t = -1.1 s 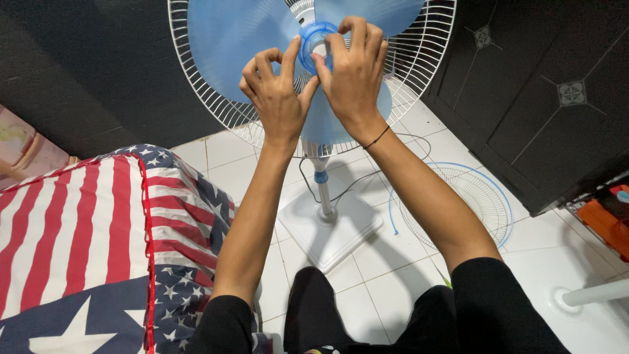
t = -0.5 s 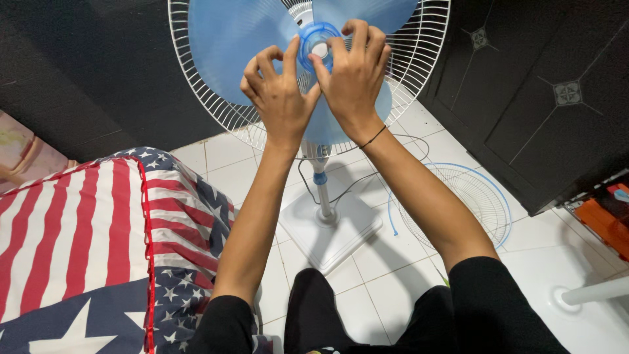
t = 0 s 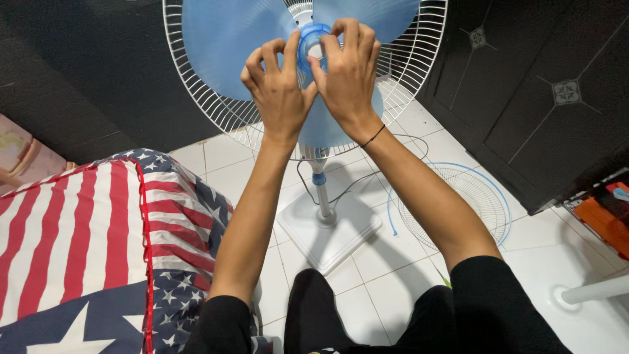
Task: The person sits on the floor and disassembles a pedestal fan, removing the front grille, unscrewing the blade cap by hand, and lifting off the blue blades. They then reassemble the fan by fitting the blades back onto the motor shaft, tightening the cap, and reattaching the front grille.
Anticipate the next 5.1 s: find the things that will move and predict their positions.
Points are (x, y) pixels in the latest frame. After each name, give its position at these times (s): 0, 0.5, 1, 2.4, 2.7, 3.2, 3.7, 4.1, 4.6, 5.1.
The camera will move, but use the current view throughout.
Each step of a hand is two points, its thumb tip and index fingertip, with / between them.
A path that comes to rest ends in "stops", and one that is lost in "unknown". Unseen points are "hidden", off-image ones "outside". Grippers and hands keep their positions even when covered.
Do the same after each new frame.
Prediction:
left hand: (315, 71)/(296, 33) (326, 75)/(295, 34) (308, 67)/(290, 35) (317, 72)/(294, 34) (320, 71)/(296, 34) (324, 77)/(296, 34) (324, 107)/(286, 84) (330, 168)/(312, 159) (390, 221)/(382, 221) (421, 204)/(415, 200)
right hand: (310, 61)/(323, 44) (317, 59)/(324, 46) (307, 58)/(325, 44) (313, 60)/(323, 41) (315, 60)/(325, 41) (316, 60)/(325, 38) (358, 97)/(371, 69) (405, 145)/(410, 136) (526, 226)/(527, 230) (532, 232)/(534, 240)

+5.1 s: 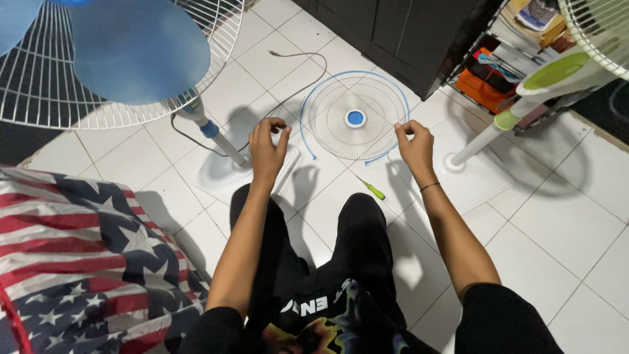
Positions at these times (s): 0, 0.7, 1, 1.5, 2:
left hand: (290, 129)/(284, 127) (293, 111)/(292, 107) (304, 127)/(303, 120) (306, 153)/(305, 147) (310, 193)/(307, 180)
right hand: (397, 124)/(401, 131) (372, 124)/(373, 123) (378, 139)/(381, 137) (368, 134)/(363, 128) (374, 168)/(371, 160)

